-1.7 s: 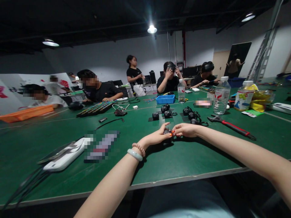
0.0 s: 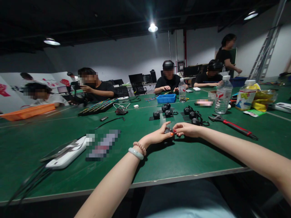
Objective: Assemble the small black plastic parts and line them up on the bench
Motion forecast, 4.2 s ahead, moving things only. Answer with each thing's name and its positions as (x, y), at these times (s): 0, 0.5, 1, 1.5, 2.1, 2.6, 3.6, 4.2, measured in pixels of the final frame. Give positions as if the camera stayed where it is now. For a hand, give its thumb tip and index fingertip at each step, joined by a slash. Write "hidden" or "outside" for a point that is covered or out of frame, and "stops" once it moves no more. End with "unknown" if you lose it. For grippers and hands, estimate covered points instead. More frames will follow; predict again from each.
right hand: (175, 133)/(173, 131) (176, 141)/(172, 129) (175, 140)/(172, 131) (175, 140)/(172, 131) (175, 138)/(172, 131) (175, 138)/(172, 131) (174, 135)/(172, 132) (174, 134)/(172, 133)

